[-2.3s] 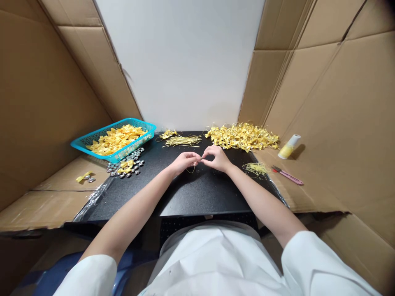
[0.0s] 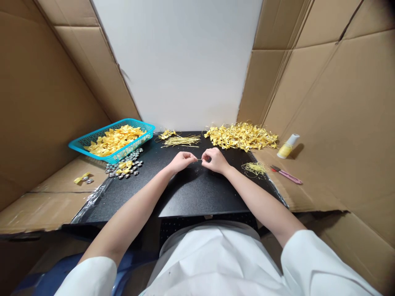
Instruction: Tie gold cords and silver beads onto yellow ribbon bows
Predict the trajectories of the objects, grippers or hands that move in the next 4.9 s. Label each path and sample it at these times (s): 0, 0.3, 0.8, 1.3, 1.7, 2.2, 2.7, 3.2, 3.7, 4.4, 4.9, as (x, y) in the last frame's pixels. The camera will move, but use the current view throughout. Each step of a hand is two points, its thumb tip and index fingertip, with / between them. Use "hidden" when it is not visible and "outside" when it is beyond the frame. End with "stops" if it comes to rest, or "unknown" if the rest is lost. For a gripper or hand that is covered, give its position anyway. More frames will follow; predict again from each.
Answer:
gold cord: (199, 160) (194, 168) (200, 157) (200, 156) (198, 158) (199, 159) (199, 159) (199, 158) (198, 158) (195, 163) (239, 172)
left hand: (197, 159)/(196, 162) (201, 161)/(204, 158) (201, 157)/(196, 160) (199, 157)/(197, 160) (200, 158)/(197, 161) (199, 159)/(197, 163) (198, 160)/(196, 163) (197, 159)/(194, 162) (194, 160)/(192, 162) (203, 156)/(205, 158) (240, 174)/(232, 183)
right hand: (203, 161)/(204, 162) (201, 161)/(202, 163) (204, 156)/(203, 156) (205, 156)/(206, 161) (198, 163)/(197, 158) (200, 160)/(201, 162) (202, 160)/(203, 162) (203, 159)/(205, 161) (204, 157)/(205, 160) (204, 152)/(205, 155) (261, 168)/(261, 171)

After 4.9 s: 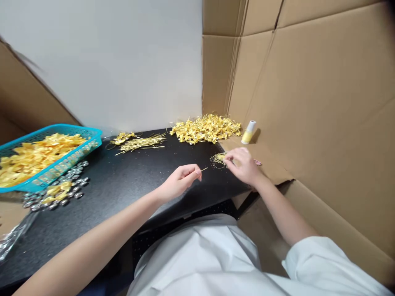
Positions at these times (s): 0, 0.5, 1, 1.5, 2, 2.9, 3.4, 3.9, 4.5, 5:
gold cord: (203, 169) (215, 170) (226, 162) (227, 157) (229, 156) (229, 154) (194, 164) (159, 97) (160, 156) (173, 173)
pink thread snips: (257, 163) (250, 158) (246, 161) (243, 162) (242, 163) (243, 162) (255, 152) (256, 156) (253, 160) (253, 160)
left hand: (204, 171)/(199, 182) (214, 172)/(213, 182) (227, 160)/(225, 168) (230, 154)/(228, 162) (232, 155)/(230, 163) (233, 154)/(230, 163) (208, 136)/(207, 143) (160, 98)/(159, 104) (160, 144)/(162, 154) (192, 204)/(192, 204)
right hand: (225, 160)/(226, 162) (250, 158)/(251, 159) (250, 155)/(244, 165) (244, 156)/(243, 169) (242, 154)/(241, 168) (242, 155)/(242, 168) (256, 154)/(256, 156) (254, 157)/(256, 159) (160, 163)/(147, 165) (170, 147)/(164, 150)

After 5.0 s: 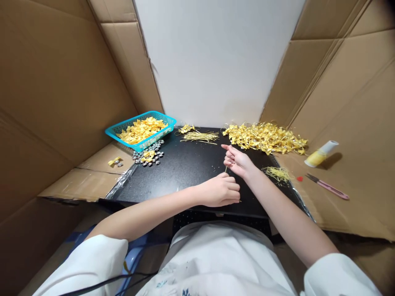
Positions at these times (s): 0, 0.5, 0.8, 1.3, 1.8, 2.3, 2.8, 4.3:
gold cord: (226, 169) (249, 172) (244, 174) (237, 169) (232, 163) (231, 166) stops
yellow ribbon bow: hidden hidden (149, 152) (204, 147) (226, 160) (228, 162) stops
left hand: (240, 203)/(238, 204) (146, 153)/(149, 150) (148, 155)/(151, 155) (206, 151)/(200, 145) (227, 163)/(226, 160) (226, 167)/(228, 158) stops
right hand: (227, 145)/(223, 146) (245, 144)/(245, 146) (238, 153)/(240, 157) (233, 156)/(236, 165) (232, 161)/(231, 162) (231, 166)/(232, 172) (231, 167)/(228, 170) (229, 167)/(228, 172)

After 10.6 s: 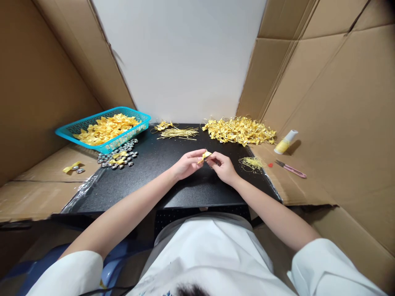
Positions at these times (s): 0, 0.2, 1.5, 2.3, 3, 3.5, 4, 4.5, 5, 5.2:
gold cord: (206, 160) (207, 159) (207, 161) (207, 161) (208, 162) (208, 166) (209, 168) (222, 151) (216, 149) (208, 158)
yellow ribbon bow: (205, 155) (203, 153) (206, 156) (206, 157) (206, 160) (207, 155) (206, 162) (207, 162) (203, 161) (199, 161)
left hand: (203, 160)/(204, 151) (201, 158)/(202, 148) (203, 161)/(205, 153) (203, 161)/(205, 153) (205, 163)/(207, 155) (206, 159)/(207, 152) (210, 165)/(211, 155) (208, 168)/(210, 160) (200, 167)/(208, 160) (195, 162)/(197, 149)
right hand: (206, 161)/(207, 163) (208, 161)/(208, 163) (208, 162)/(208, 164) (208, 163)/(207, 164) (206, 162)/(207, 164) (211, 156)/(209, 155) (209, 157)/(208, 160) (241, 136)/(239, 139) (232, 136)/(233, 133) (213, 143)/(212, 140)

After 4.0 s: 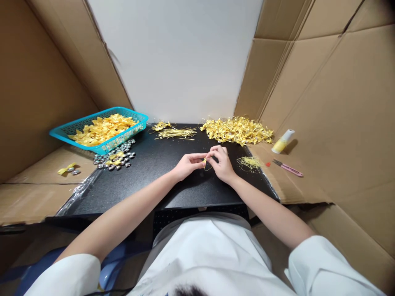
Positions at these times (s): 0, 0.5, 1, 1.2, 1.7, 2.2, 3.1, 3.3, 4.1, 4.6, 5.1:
gold cord: (207, 168) (220, 151) (214, 149) (206, 158) (201, 166) (202, 166) (202, 164) (203, 165) (202, 164) (203, 146) (201, 140)
silver bead: hidden hidden hidden hidden hidden hidden (205, 148) (206, 149) (202, 152) (202, 155) (200, 158)
left hand: (208, 165)/(209, 155) (207, 168)/(208, 160) (198, 167)/(207, 160) (193, 162)/(195, 149) (137, 165)/(130, 162) (131, 166)/(129, 173) (207, 149)/(204, 146) (208, 151)/(206, 147) (205, 148)/(204, 150) (203, 132)/(201, 136) (203, 117)/(200, 122)
right hand: (207, 157)/(206, 160) (238, 136)/(237, 139) (230, 136)/(230, 133) (210, 143)/(210, 141) (203, 152)/(205, 151) (201, 154)/(204, 156) (206, 150)/(206, 153) (207, 150)/(207, 153) (202, 151)/(204, 152) (199, 156)/(203, 155) (199, 160)/(199, 160)

